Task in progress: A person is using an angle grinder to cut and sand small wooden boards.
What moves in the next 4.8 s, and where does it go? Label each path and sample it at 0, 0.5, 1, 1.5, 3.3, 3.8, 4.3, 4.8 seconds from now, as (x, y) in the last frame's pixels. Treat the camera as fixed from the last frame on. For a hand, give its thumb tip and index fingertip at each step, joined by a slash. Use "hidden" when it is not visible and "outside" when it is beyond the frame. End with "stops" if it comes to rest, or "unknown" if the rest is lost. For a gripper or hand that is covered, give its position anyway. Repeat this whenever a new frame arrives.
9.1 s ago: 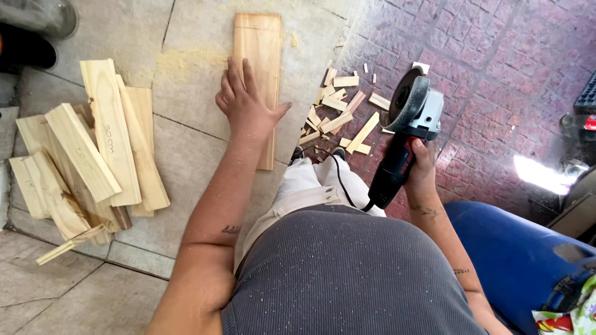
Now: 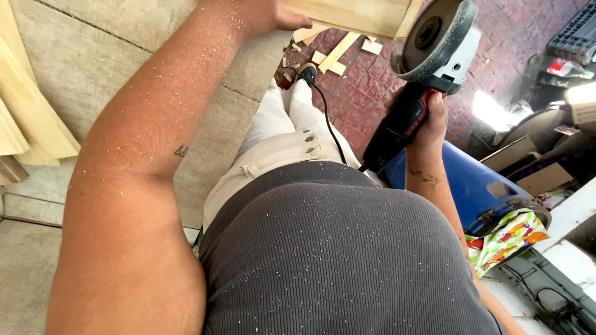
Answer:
angle grinder: (419, 79) (432, 71) (460, 67) (534, 53) (489, 95) (524, 100) (508, 101) (496, 114)
wide pine board: (326, 9) (319, 2) outside (331, 19) outside stops
grooved pine board with a knot: hidden hidden hidden hidden outside outside outside (314, 7)
right hand: (436, 96)/(408, 93) (449, 85)/(420, 77) (477, 89)/(433, 77) (546, 87)/(488, 63) (495, 118)/(482, 86) (532, 130)/(500, 95) (512, 135)/(501, 97) (498, 145)/(489, 108)

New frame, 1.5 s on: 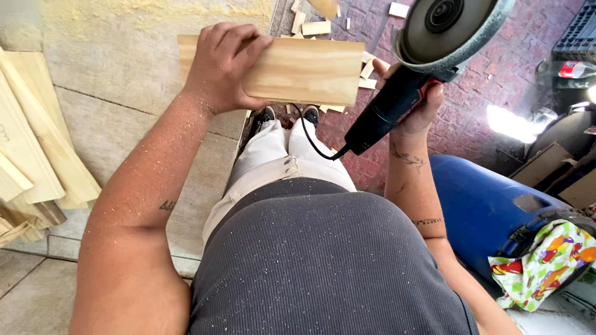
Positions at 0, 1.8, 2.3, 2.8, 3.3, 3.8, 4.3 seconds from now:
angle grinder: (424, 65) (424, 105) (443, 103) (430, 106) (428, 119) (386, 109) (356, 94)
wide pine board: (270, 70) (28, 109) stops
grooved pine board with a knot: hidden outside outside (176, 48) (261, 64) (277, 56) (279, 54)
left hand: (269, 102)/(265, 38) outside outside (198, 60)/(106, 1) (252, 99)/(255, 32) (260, 88)/(264, 29) (272, 85)/(271, 28)
right hand: (439, 89)/(396, 79) (432, 123)/(420, 99) (453, 126)/(426, 103) (440, 134)/(426, 104) (436, 145)/(425, 116) (400, 130)/(375, 120) (367, 107)/(346, 109)

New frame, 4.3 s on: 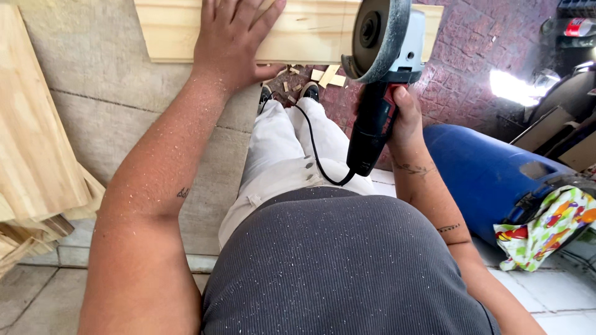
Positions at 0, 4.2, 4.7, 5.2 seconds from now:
angle grinder: (382, 74) (369, 66) (369, 85) (400, 82)
grooved pine board with a knot: (289, 30) hidden hidden (234, 39)
right hand: (398, 90)/(369, 91) (385, 75)/(360, 85) (385, 96)/(357, 105) (417, 105)/(383, 100)

